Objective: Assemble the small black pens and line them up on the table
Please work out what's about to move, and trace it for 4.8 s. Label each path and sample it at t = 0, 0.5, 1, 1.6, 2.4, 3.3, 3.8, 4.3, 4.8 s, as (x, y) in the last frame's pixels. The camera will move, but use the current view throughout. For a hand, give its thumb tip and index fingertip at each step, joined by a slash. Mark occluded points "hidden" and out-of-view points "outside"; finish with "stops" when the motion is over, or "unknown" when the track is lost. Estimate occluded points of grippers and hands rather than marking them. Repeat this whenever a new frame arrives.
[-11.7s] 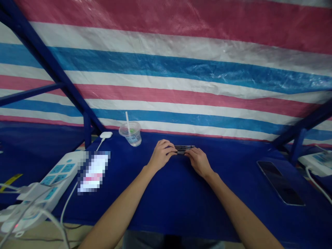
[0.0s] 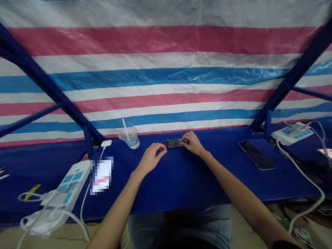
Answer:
left hand: (165, 149)/(165, 150) (175, 145)/(176, 138) (175, 148)/(176, 140) (170, 140)/(171, 140) (171, 142)/(170, 147) (172, 143)/(174, 143) (175, 143)/(175, 144) (175, 146)/(174, 141) (175, 144)/(175, 144)

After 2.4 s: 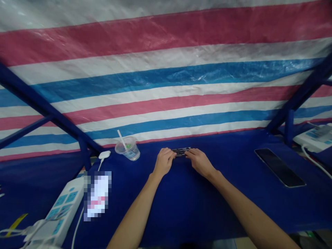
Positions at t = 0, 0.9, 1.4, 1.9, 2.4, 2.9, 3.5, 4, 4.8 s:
left hand: (176, 153)/(176, 159) (178, 154)/(180, 154) (181, 155)/(181, 155) (181, 157)/(179, 152) (181, 156)/(180, 154) (181, 157)/(182, 155) stops

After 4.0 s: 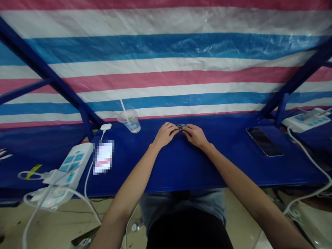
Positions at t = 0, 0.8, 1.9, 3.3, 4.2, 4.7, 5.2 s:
left hand: (179, 131)/(180, 128) (178, 131)/(178, 129) (176, 129)/(178, 130) (179, 130)/(179, 128) (178, 129)/(178, 130) (174, 125)/(174, 126) (174, 125)/(174, 126)
right hand: (183, 131)/(181, 130) (183, 130)/(180, 129) (183, 131)/(180, 129) (182, 130)/(181, 130) (183, 130)/(183, 131) (194, 117)/(186, 126) (197, 115)/(187, 125)

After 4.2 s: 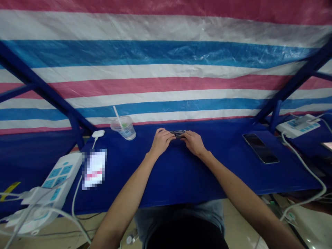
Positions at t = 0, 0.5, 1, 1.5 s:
left hand: (176, 137)/(176, 138) (172, 133)/(172, 133) (172, 133)/(172, 134) (170, 130)/(170, 130)
right hand: (181, 138)/(181, 139) (193, 125)/(184, 133) (196, 124)/(186, 133) (186, 128)/(182, 129)

